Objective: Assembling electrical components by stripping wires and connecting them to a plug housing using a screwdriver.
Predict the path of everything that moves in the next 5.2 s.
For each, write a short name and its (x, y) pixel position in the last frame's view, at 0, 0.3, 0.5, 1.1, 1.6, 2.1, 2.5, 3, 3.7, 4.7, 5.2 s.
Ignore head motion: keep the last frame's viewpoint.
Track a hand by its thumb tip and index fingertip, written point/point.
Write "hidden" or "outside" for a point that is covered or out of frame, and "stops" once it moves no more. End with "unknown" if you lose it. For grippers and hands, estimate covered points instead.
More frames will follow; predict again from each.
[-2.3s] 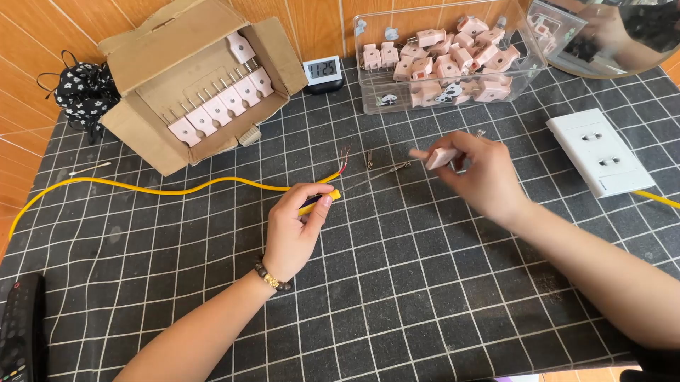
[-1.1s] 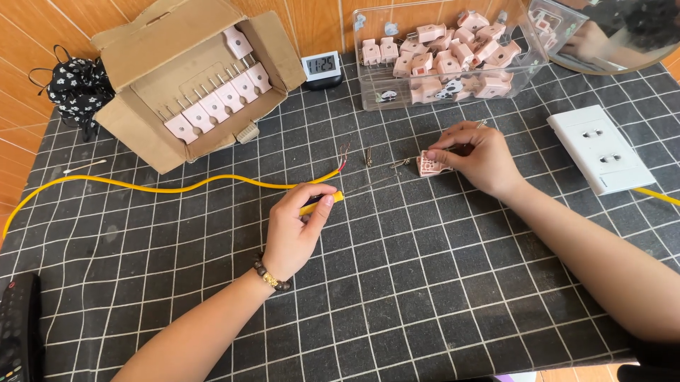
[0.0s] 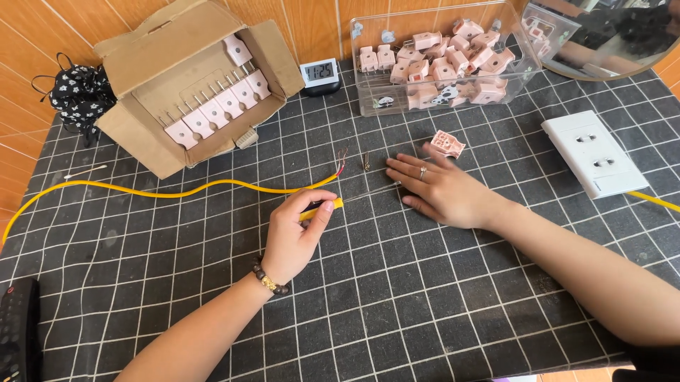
yellow and blue screwdriver: (337, 203) (338, 204) (339, 205) (340, 206) (338, 203) (354, 216) (348, 214) (343, 205) (342, 211) stops
metal plug prong: (398, 176) (398, 178) (402, 177) (403, 190) (404, 179) (410, 183) (412, 181) (409, 184) stops
left hand: (331, 204)/(335, 199) (332, 205)/(337, 199) (332, 206)/(337, 200) (333, 205)/(337, 199) (329, 205)/(335, 196) (345, 225)/(355, 211) (340, 220)/(351, 207) (336, 214)/(349, 204) (330, 207)/(343, 200) (339, 215)/(349, 199) (335, 208)/(345, 200)
right hand: (402, 198)/(389, 173) (409, 181)/(405, 171) (411, 177)/(415, 173) (405, 192)/(400, 186) (409, 180)/(399, 178) (414, 176)/(408, 170) (418, 175)/(409, 170) (412, 184)/(406, 181) (408, 193)/(406, 188) stops

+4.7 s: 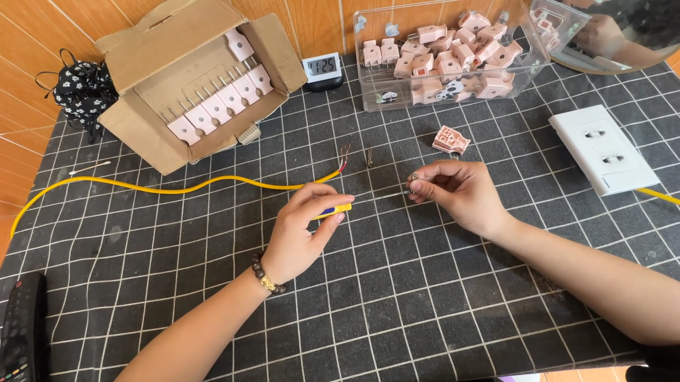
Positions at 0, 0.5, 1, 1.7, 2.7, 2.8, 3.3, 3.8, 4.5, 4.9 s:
yellow and blue screwdriver: (344, 207) (345, 208) (332, 188) (333, 193) (334, 201) (334, 201) (337, 199) (341, 201) stops
metal plug prong: (370, 158) (370, 158) (370, 158) (374, 164) (391, 211) (392, 211) (402, 194) (414, 178) stops
left hand: (340, 211)/(351, 195) (337, 204)/(347, 196) (329, 197)/(332, 179) (333, 201)/(338, 186) (335, 208)/(338, 192) (334, 207)/(337, 192) (336, 206)/(342, 186) (337, 206)/(344, 193) stops
right hand: (412, 186)/(410, 181) (411, 187)/(408, 182) (411, 182)/(407, 178) (417, 178)/(415, 170) (401, 210)/(392, 206) (402, 207)/(392, 200) (407, 199)/(403, 192) (416, 178)/(408, 175) (410, 184)/(407, 183) (411, 181)/(408, 181)

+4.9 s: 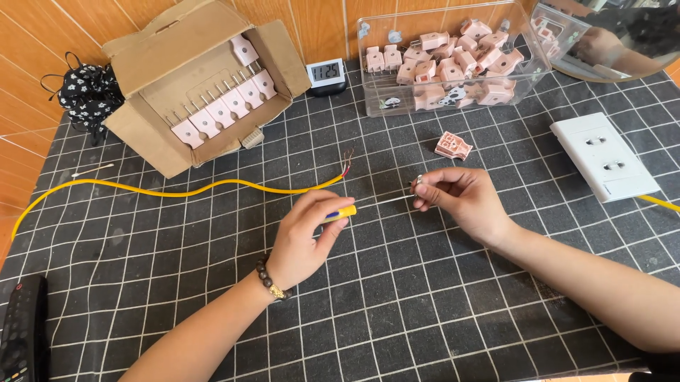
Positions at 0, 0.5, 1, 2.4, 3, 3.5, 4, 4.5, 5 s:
yellow and blue screwdriver: (348, 211) (345, 215) (348, 211) (362, 223) stops
yellow cable: (186, 194) (186, 194) (186, 194) (183, 200) (204, 217) (210, 217) (212, 212) (215, 226) (214, 224)
metal plug prong: (416, 186) (413, 188) (416, 184) (413, 185) (409, 197) (404, 201) (404, 205) (407, 214) (404, 217)
left hand: (343, 216)/(351, 196) (332, 209)/(345, 208) (348, 219)/(353, 194) (317, 204)/(324, 195) (343, 219)/(357, 205) (349, 236)/(370, 235) (350, 236)/(367, 238) (353, 242)/(372, 245) (353, 243)/(373, 243)
right hand: (414, 187)/(412, 187) (414, 190)/(409, 188) (416, 185)/(412, 184) (412, 185)/(408, 185) (408, 199)/(404, 194) (407, 199)/(399, 196) (406, 205)/(400, 199) (406, 213)/(403, 207) (407, 215)/(402, 205)

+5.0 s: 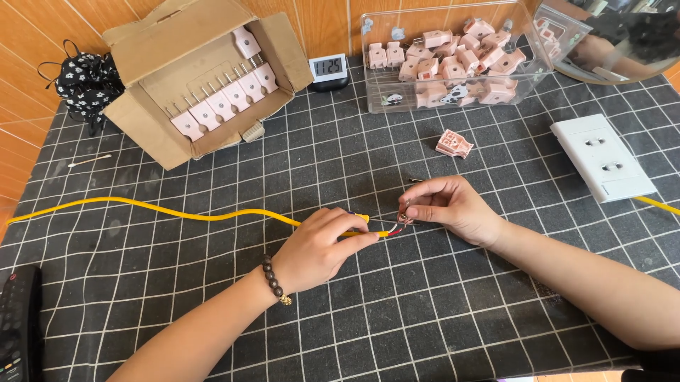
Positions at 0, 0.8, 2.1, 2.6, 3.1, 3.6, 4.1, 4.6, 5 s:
yellow and blue screwdriver: (363, 219) (361, 219) (340, 211) (344, 212) (345, 214) (347, 217) (346, 212) (346, 243) (344, 242)
metal plug prong: (404, 214) (403, 225) (408, 195) stops
left hand: (353, 239)/(373, 240) (347, 224)/(353, 216) (336, 211)/(339, 203) (339, 215)/(347, 209) (340, 224)/(347, 203) (345, 222)/(353, 213) (341, 219)/(355, 216) (350, 236)/(351, 224) (349, 234)/(349, 224)
right hand: (408, 213)/(403, 203) (403, 226)/(399, 220) (412, 191)/(408, 189) (407, 194)/(404, 192) stops

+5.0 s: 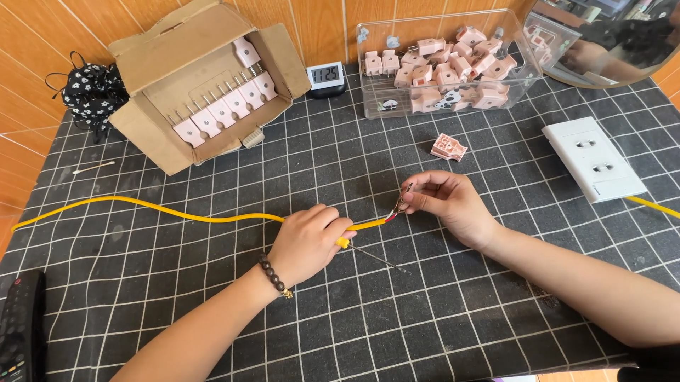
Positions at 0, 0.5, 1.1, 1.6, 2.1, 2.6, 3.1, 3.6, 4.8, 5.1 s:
metal plug prong: (404, 198) (397, 191) (387, 182) (389, 206) (387, 184) (386, 180) (384, 180) (386, 179) (399, 188) (400, 190)
left hand: (348, 236)/(348, 226) (351, 236)/(350, 229) (347, 231)/(347, 223) (345, 231)/(346, 222) (345, 232)/(346, 222) (346, 231)/(346, 221) (346, 231)/(346, 223) (350, 231)/(348, 223) (359, 240)/(359, 235) (361, 243)/(360, 237)
right hand: (404, 197)/(402, 190) (400, 202)/(398, 196) (406, 198)/(403, 203) (400, 222)/(398, 226) (405, 205)/(405, 186) (423, 188)/(422, 174) (421, 189)/(419, 186) (409, 187)/(404, 178) stops

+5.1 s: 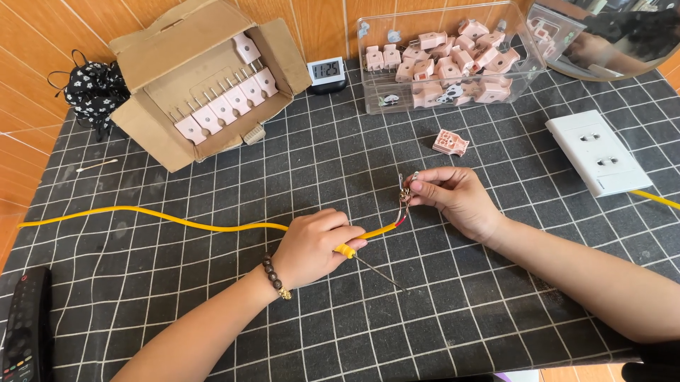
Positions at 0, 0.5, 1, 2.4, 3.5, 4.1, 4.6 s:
yellow and blue screwdriver: (347, 251) (347, 251) (347, 249) (343, 201) stops
yellow cable: (222, 229) (222, 229) (222, 228) (217, 217) stops
left hand: (362, 242)/(361, 237) (361, 242)/(360, 236) (359, 240)/(358, 235) (341, 214)/(336, 197) (340, 208)/(343, 194) (336, 206)/(336, 200) (334, 207)/(341, 199)
right hand: (414, 184)/(408, 178) (412, 185)/(408, 179) (411, 191)/(406, 186) (413, 187)/(406, 183) (414, 193)/(406, 187) (414, 195)/(408, 188) (408, 196)/(402, 191)

